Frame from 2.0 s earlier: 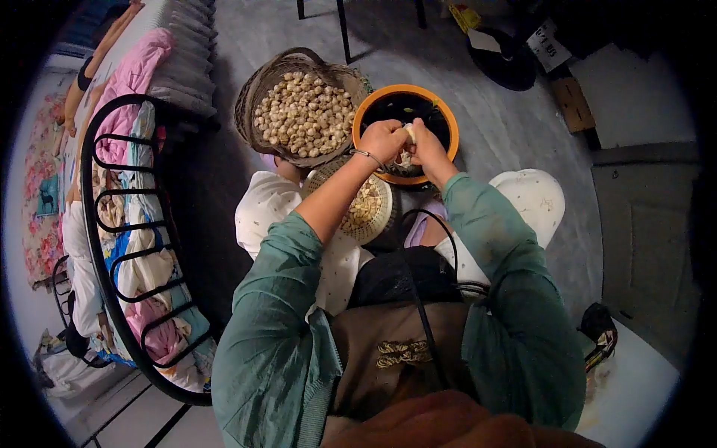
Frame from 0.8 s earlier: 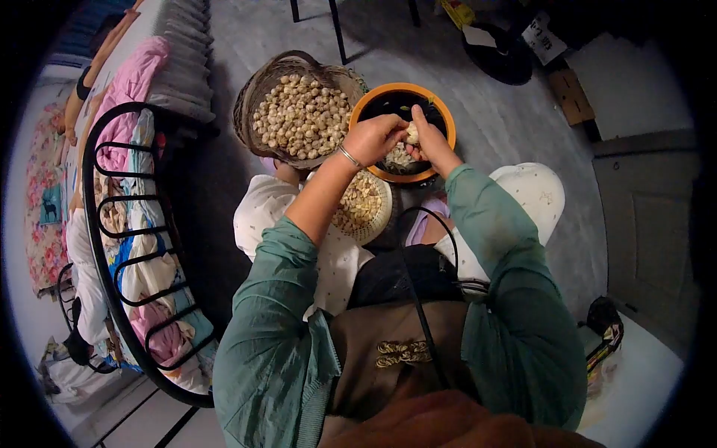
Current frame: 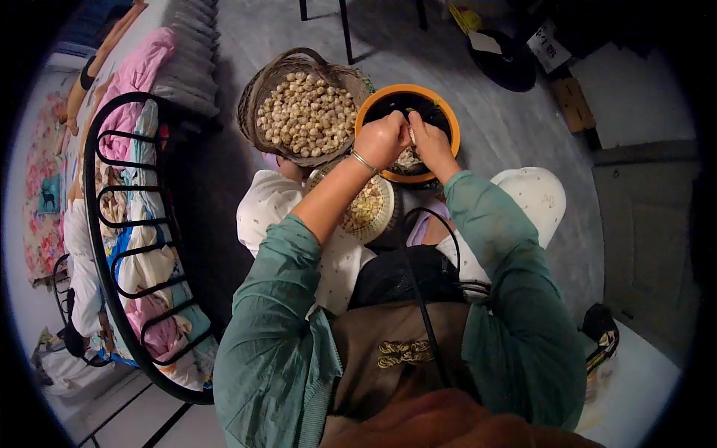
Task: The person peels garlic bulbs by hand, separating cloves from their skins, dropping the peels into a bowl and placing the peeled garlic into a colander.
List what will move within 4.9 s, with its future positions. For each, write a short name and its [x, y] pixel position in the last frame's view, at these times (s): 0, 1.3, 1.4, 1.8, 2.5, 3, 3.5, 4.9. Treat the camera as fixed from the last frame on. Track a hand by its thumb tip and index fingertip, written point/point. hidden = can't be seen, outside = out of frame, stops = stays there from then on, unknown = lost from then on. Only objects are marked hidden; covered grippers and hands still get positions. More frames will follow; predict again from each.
partly peeled garlic bulb: [411, 134] [410, 123] [410, 123] [404, 123] [408, 124] [406, 126] [411, 131] [397, 130]
left hand: [406, 126]/[400, 123] [411, 121]/[402, 120] [410, 120]/[403, 119] [407, 123]/[399, 117] [409, 131]/[401, 118] [409, 127]/[405, 114] [409, 133]/[408, 118] [397, 114]/[399, 124]
right hand: [414, 109]/[410, 136] [422, 109]/[410, 117] [422, 111]/[409, 118] [408, 113]/[407, 118] [403, 117]/[405, 124] [416, 109]/[406, 118] [420, 110]/[409, 118] [404, 121]/[404, 120]

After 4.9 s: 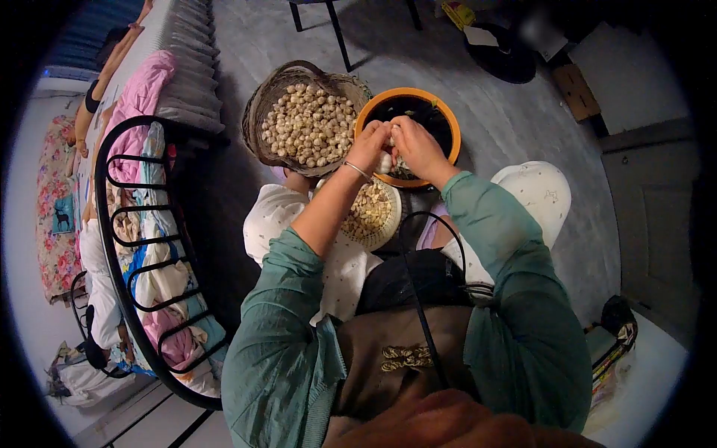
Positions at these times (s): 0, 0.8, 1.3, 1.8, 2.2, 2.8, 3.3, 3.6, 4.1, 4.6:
partly peeled garlic bulb: [391, 137] [394, 137] [391, 139] [371, 131] hidden hidden hidden hidden hidden [380, 131]
whole white garlic bulb: [383, 162] [386, 163] [381, 161] [369, 152] [378, 161] [378, 159] [374, 159] stops
left hand: [389, 121]/[392, 130] [388, 124]/[399, 134] [382, 127]/[395, 129] [370, 112]/[380, 122] [394, 121]/[396, 136] [391, 120]/[394, 126] [390, 121]/[391, 127] [390, 121]/[390, 128] [401, 123]/[404, 124] [373, 118]/[387, 109]
right hand: [396, 127]/[396, 126] [406, 119]/[396, 124] [408, 114]/[397, 119] [407, 113]/[397, 119] [399, 117]/[396, 123] [396, 120]/[395, 119] [397, 125]/[394, 121] [401, 121]/[391, 122] [414, 114]/[397, 126] [410, 115]/[403, 123]

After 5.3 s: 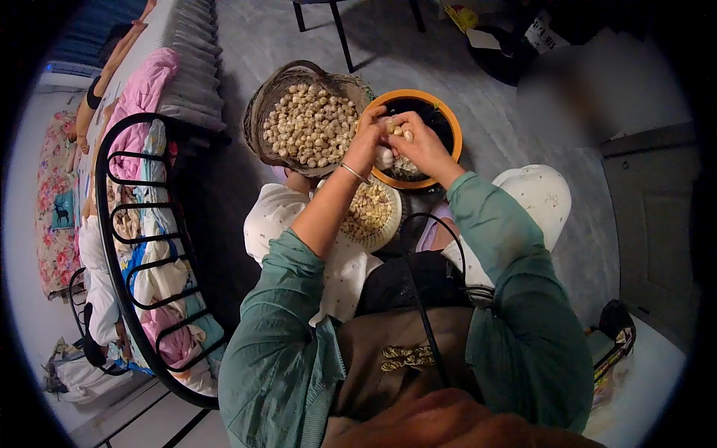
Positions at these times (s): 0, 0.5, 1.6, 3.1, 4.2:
left hand: [384, 120]/[387, 108] [392, 120]/[396, 125] [398, 126]/[398, 122] [401, 131]/[392, 122] [399, 136]/[392, 122]
right hand: [390, 137]/[395, 124] [397, 129]/[401, 115] [404, 120]/[404, 121] [400, 121]/[397, 124] [398, 127]/[398, 124]

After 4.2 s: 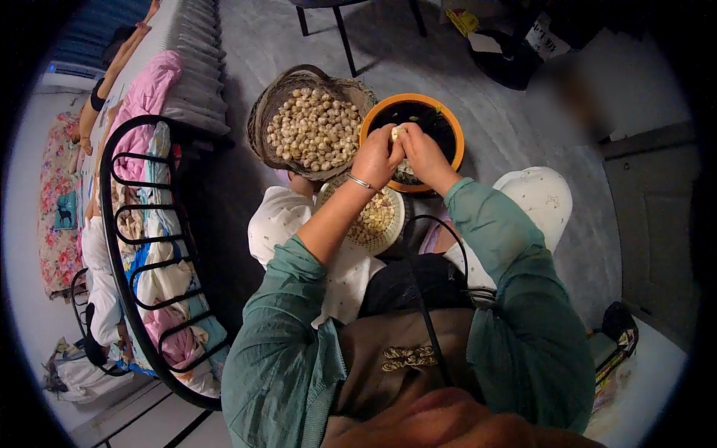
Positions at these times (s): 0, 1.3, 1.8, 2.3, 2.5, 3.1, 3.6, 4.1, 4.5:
left hand: [402, 139]/[395, 125] [390, 133]/[398, 126] [400, 130]/[398, 140] [401, 133]/[400, 148] [402, 134]/[400, 149] [402, 134]/[401, 147] [404, 140]/[401, 147] [401, 140]/[402, 135] [395, 137]/[394, 133]
right hand: [401, 131]/[401, 127] [414, 120]/[405, 122] [403, 125]/[404, 125] [403, 126]/[408, 129] [404, 125]/[408, 130] [406, 121]/[406, 130] [406, 122]/[409, 126] [418, 117]/[414, 125] [409, 122]/[403, 129]

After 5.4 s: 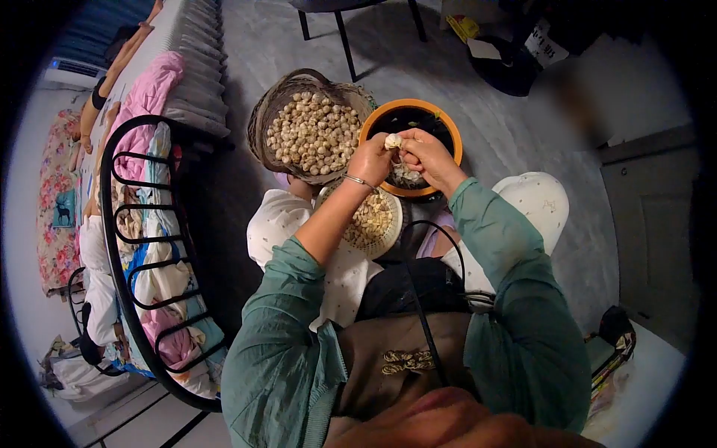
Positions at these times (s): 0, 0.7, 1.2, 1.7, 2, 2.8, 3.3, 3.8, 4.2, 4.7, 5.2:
left hand: [395, 145]/[392, 141] [393, 140]/[396, 144] [392, 137]/[396, 144] [395, 143]/[396, 145] [393, 149]/[391, 149] [388, 153]/[387, 147] [393, 147]/[388, 143] [394, 142]/[389, 147] [398, 141]/[398, 148] [392, 131]/[402, 144] [385, 128]/[394, 140]
right hand: [403, 138]/[397, 135] [406, 137]/[396, 133] [409, 129]/[398, 133] [405, 129]/[396, 131] [397, 135]/[392, 137] [396, 148]/[394, 141] [399, 139]/[397, 137] [406, 134]/[400, 137] [410, 131]/[405, 137] stops

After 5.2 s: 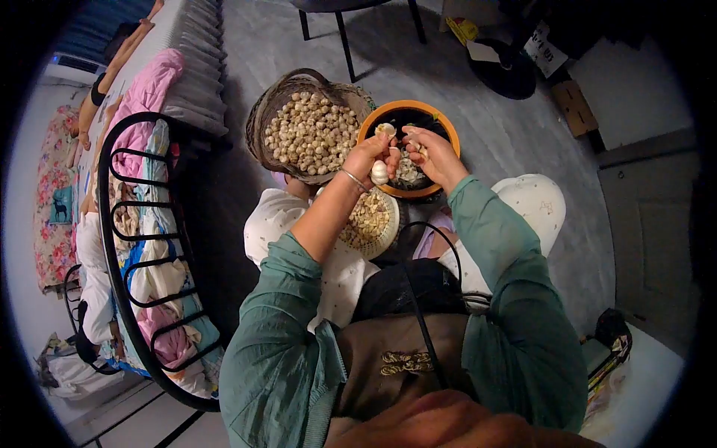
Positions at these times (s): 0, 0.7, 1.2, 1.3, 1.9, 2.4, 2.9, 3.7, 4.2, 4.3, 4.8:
partly peeled garlic bulb: [385, 131] [370, 123] [364, 121] [364, 121] [361, 120] [358, 119] [358, 119] [356, 119] [364, 123] [369, 127] [390, 147]
whole white garlic bulb: [380, 172] [369, 166] [365, 164] [364, 164] [362, 164] [362, 164] [362, 163] [362, 161] [365, 165] [367, 167] [375, 182]
left hand: [385, 128]/[393, 140] [370, 121]/[380, 132] [362, 119]/[374, 130] [361, 118]/[373, 130] [359, 118]/[370, 130] [356, 118]/[368, 130] [357, 118]/[368, 130] [356, 118]/[368, 128] [365, 120]/[373, 134] [372, 123]/[377, 138] [395, 144]/[392, 161]
right hand: [414, 130]/[404, 126] [417, 128]/[409, 129] [415, 133]/[401, 131] [412, 134]/[400, 131] [411, 149]/[412, 142] [419, 127]/[397, 140] [411, 129]/[395, 138] [383, 159]/[368, 167] [415, 120]/[406, 130] [419, 119]/[409, 127] [390, 133]/[387, 137]

